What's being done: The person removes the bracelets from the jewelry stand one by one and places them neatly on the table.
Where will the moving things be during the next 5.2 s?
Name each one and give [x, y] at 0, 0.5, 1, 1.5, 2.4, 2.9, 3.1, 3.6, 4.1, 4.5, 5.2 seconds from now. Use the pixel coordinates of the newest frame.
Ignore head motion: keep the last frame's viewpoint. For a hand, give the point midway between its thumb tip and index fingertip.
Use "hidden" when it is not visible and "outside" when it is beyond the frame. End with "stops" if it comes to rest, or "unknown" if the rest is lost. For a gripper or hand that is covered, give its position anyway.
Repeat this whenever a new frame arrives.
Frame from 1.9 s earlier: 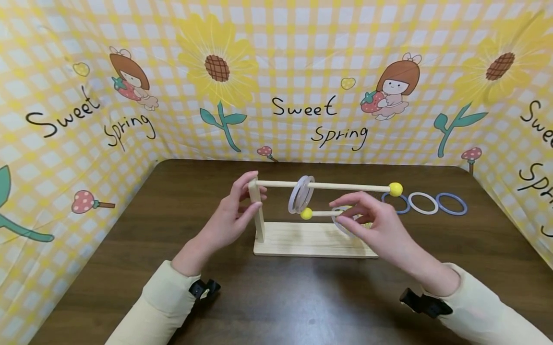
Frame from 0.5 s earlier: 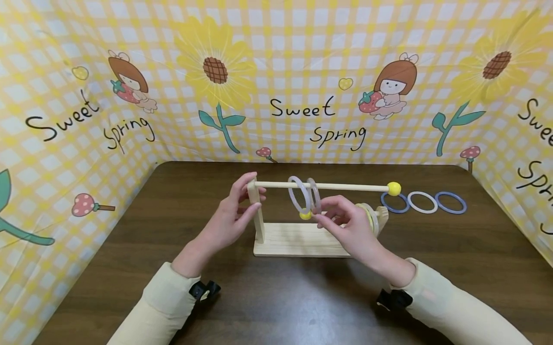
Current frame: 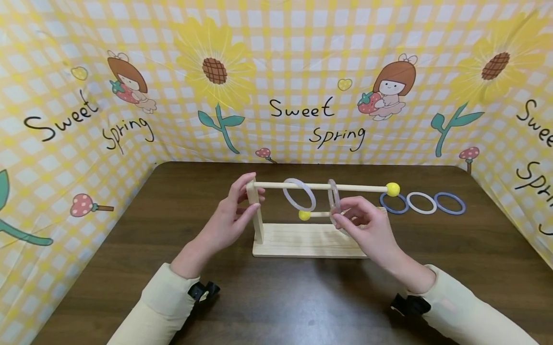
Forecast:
dusty pink bracelet: [334, 197] [354, 196] [370, 195] [378, 196] [399, 184] [418, 186] [424, 190] [422, 201] [413, 219] [408, 224] [406, 228]
right hand: [325, 213] [349, 210] [368, 208] [383, 203] [408, 183] [424, 185] [428, 187] [423, 194] [410, 207] [403, 212] [399, 220]

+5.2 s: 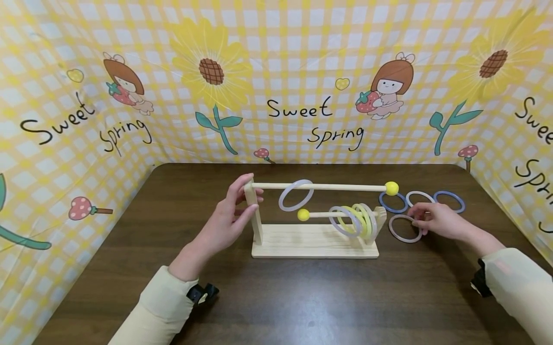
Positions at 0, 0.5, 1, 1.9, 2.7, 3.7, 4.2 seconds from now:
lavender bracelet: [296, 196] [296, 196] [296, 196] [296, 196] [296, 196] [307, 198] [326, 198]
right hand: [398, 219] [399, 219] [402, 210] [336, 224] [286, 215] [300, 218] [319, 214]

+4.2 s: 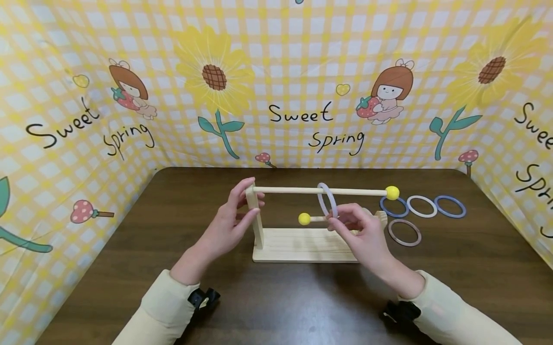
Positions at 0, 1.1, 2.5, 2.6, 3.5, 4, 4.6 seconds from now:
lavender bracelet: [327, 201] [366, 200] [392, 194] [396, 193] [432, 199] [447, 214] [445, 229]
right hand: [320, 217] [367, 211] [399, 193] [403, 192] [437, 195] [450, 207] [445, 219]

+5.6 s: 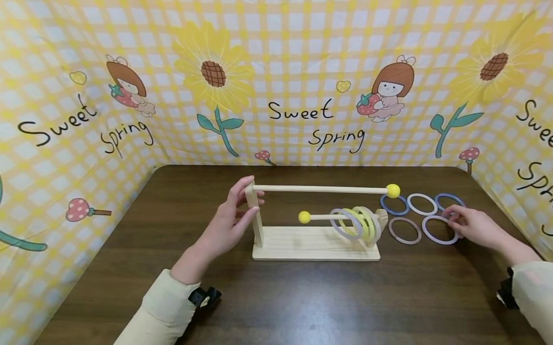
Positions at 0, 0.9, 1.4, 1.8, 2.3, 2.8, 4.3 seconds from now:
lavender bracelet: [346, 224] [346, 224] [346, 224] [346, 224] [346, 224] [346, 224] [323, 224]
right hand: [432, 219] [431, 217] [413, 218] [392, 228] [360, 240] [351, 235] [325, 228]

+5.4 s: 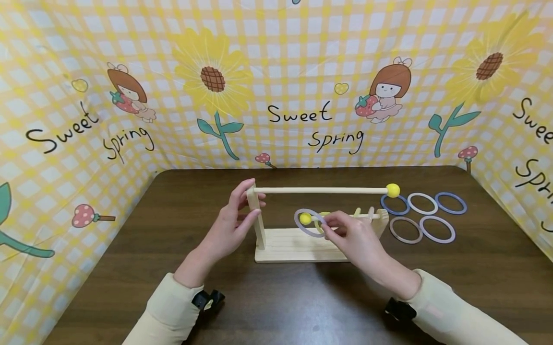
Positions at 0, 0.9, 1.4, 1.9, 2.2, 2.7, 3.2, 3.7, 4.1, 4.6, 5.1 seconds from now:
lavender bracelet: [311, 222] [338, 233] [386, 232] [427, 225] [446, 224] [475, 223] [480, 221] [479, 224] [475, 226] [471, 226] [469, 228]
right hand: [313, 225] [341, 230] [388, 223] [429, 216] [450, 215] [475, 212] [482, 209] [479, 217] [472, 219] [467, 219] [467, 208]

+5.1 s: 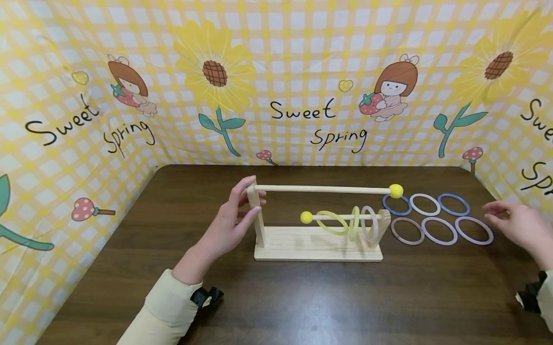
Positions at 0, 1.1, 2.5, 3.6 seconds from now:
yellow bracelet: [332, 223] [332, 223] [332, 225] [321, 226]
right hand: [471, 210] [401, 234] [334, 228] [321, 226]

